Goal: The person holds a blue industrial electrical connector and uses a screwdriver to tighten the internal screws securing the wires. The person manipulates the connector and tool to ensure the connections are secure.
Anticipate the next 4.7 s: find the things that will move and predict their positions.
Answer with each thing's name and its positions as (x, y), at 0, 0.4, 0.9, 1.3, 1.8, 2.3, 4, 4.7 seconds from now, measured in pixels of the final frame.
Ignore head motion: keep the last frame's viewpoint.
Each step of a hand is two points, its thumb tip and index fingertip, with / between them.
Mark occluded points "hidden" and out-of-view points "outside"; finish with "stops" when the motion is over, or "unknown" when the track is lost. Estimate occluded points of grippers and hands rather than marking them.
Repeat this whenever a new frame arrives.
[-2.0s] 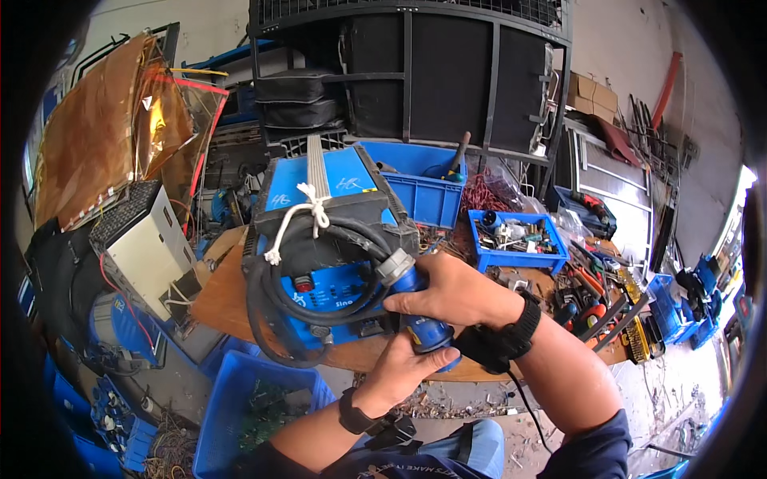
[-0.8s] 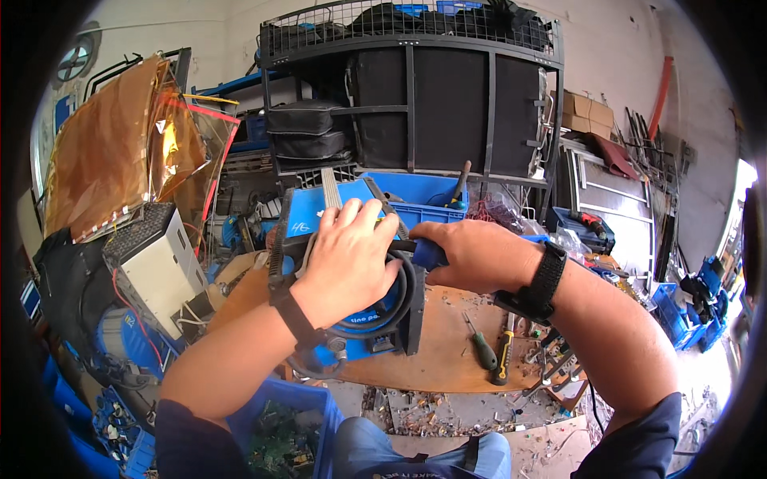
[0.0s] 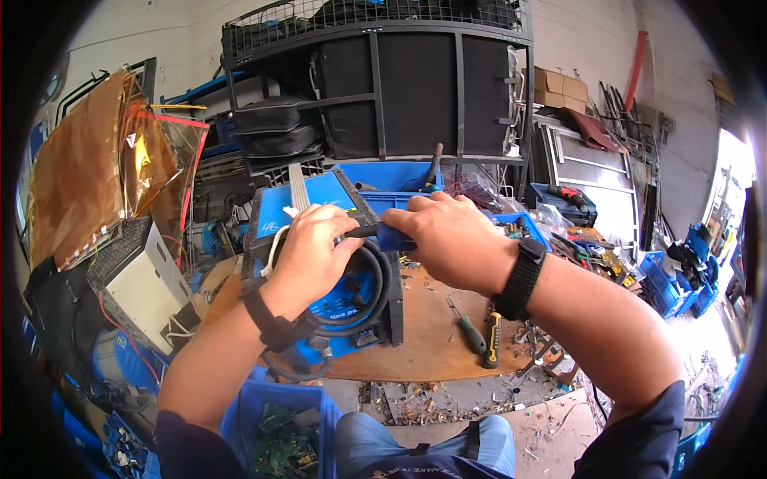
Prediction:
blue industrial connector housing: (400, 236) (385, 224) (399, 231) (387, 240) (421, 246) (404, 235) (347, 282) (374, 287)
white plug insert with metal pins: hidden hidden (465, 248) (452, 255) (451, 248) (445, 241) (406, 354) (429, 347)
left hand: (353, 243)/(353, 229) (343, 231)/(342, 213) (339, 232)/(339, 221) (343, 249)/(344, 197) (420, 258)/(431, 214) (405, 253)/(411, 207) (365, 291)/(369, 252) (379, 300)/(397, 272)
right hand: (414, 254)/(391, 219) (400, 257)/(393, 197) (459, 267)/(461, 222) (446, 276)/(449, 233) (438, 268)/(447, 221) (457, 244)/(471, 241) (404, 391)/(429, 374) (435, 364)/(450, 357)

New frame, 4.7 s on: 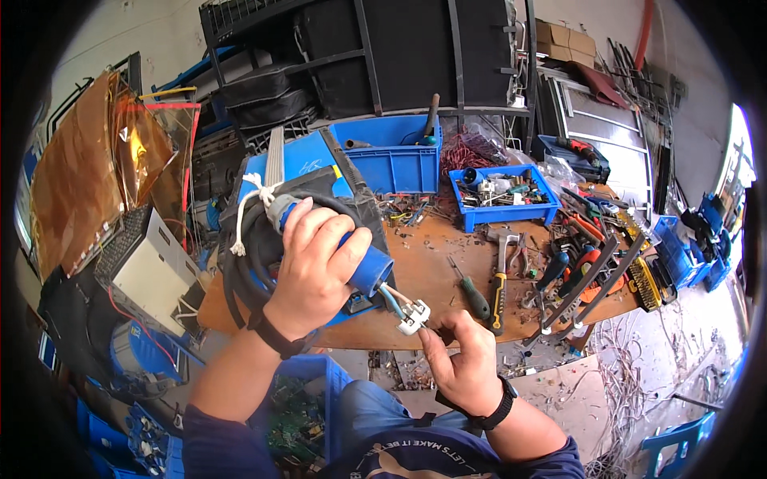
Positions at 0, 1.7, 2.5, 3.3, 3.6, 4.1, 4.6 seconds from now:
white plug insert with metal pins: (413, 317) (402, 324) stops
left hand: (355, 266)/(368, 233) (414, 337)/(410, 305) (411, 339)/(408, 302) stops
right hand: (420, 337)/(437, 330) (415, 345)/(420, 334) stops

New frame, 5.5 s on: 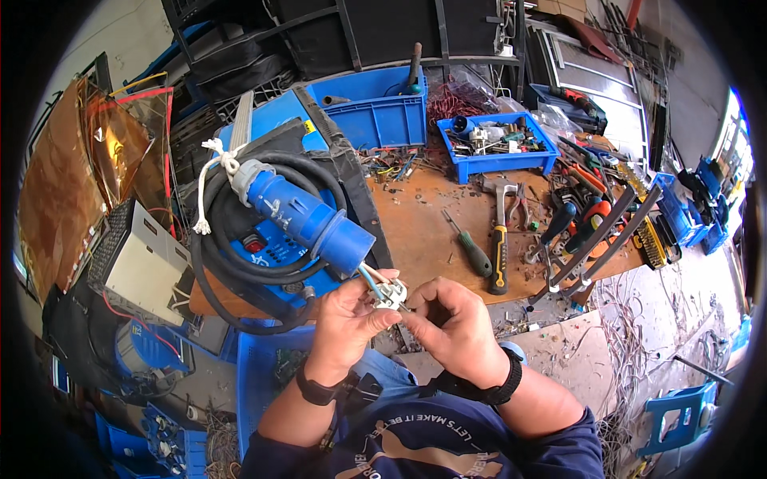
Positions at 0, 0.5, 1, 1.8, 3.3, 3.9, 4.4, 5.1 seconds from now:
green-handled screwdriver: (472, 250) (472, 250) (472, 250) (472, 250) (472, 250) (472, 250) (461, 241) (463, 234)
left hand: (401, 318)/(392, 272) (401, 315)/(392, 270) (402, 315)/(392, 271) (400, 309)/(390, 270) (391, 311)/(384, 272) (394, 308)/(383, 269) (401, 317)/(388, 270) (344, 377)/(346, 367)
right hand: (408, 319)/(416, 308) (408, 317)/(413, 308) (406, 317)/(414, 307) (405, 315)/(407, 306) (398, 316)/(408, 313) (397, 313)/(404, 310) (455, 253)/(454, 255) (470, 236)/(476, 235)

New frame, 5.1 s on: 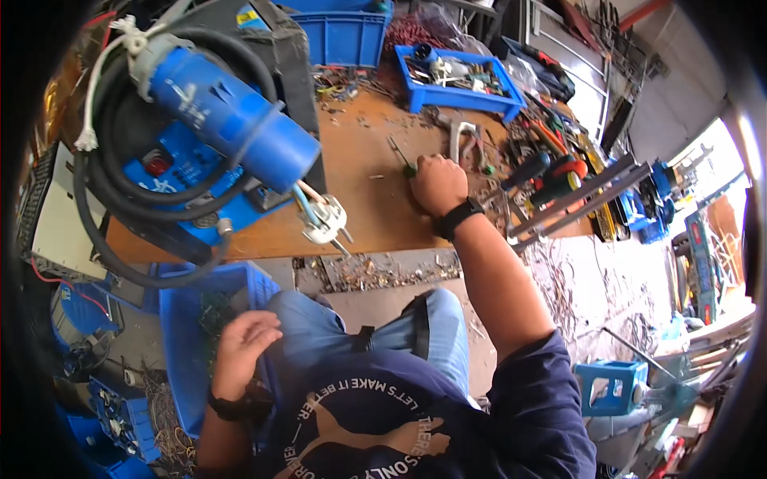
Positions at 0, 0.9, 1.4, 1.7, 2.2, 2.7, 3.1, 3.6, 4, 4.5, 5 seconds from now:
blue industrial connector housing: (230, 116) (230, 116) (230, 116) (230, 116) (230, 116) (260, 110) (260, 112) (267, 112) (261, 114) (244, 119) (223, 127)
white plug insert with metal pins: (324, 220) (324, 220) (324, 220) (324, 220) (324, 220) (327, 229) (324, 228) (318, 229) (311, 223) (313, 222) (311, 230)
green-handled screwdriver: (410, 171) (481, 239) (474, 267) (478, 275) (464, 274) (470, 292) (477, 266) (472, 270) (459, 276) (447, 281) (431, 300)
left hand: (273, 334)/(274, 321) (305, 337)/(297, 324) (294, 375)/(282, 358) (294, 380)/(281, 361) (305, 359)/(301, 339) (348, 271)/(326, 189) (327, 252)/(345, 192) (323, 254)/(345, 197) (329, 245)/(334, 190) (324, 247)/(328, 192) (309, 253)/(321, 196)
right hand: (420, 174)/(426, 174) (490, 264)/(483, 256) (496, 293)/(485, 288) (499, 301)/(492, 296) (479, 305)/(476, 288) (487, 331)/(484, 300) (500, 314)/(523, 270) (488, 314)/(525, 269) (474, 326)/(518, 274) (468, 336)/(512, 279) (455, 362)/(498, 291)

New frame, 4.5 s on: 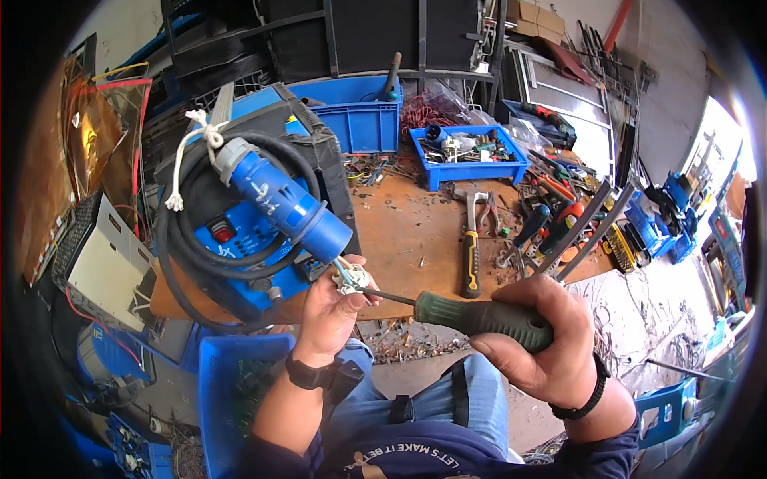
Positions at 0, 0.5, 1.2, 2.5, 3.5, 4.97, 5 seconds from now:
green-handled screwdriver: (458, 315) (449, 325) (460, 331) (457, 330) (459, 332) (484, 317) (484, 317)
right hand: (472, 349)/(504, 302) (465, 371)/(483, 304) (460, 390)/(500, 297) (477, 385)/(512, 308) (477, 381)/(504, 325) (511, 355)/(535, 310) (510, 351)/(533, 306)

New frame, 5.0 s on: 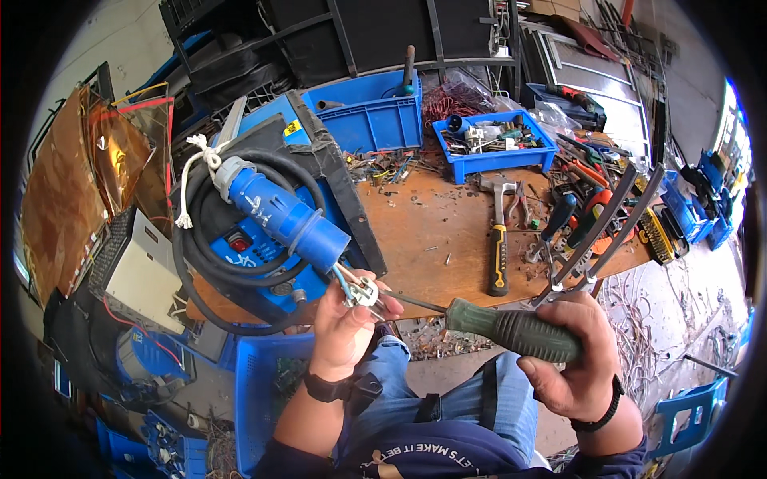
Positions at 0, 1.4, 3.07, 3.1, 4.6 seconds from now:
green-handled screwdriver: (489, 325) (467, 325) (465, 317) stops
right hand: (518, 363)/(544, 314) (500, 363)/(510, 325) (489, 367)/(520, 289) (489, 365)/(522, 287) (487, 367)/(514, 301)

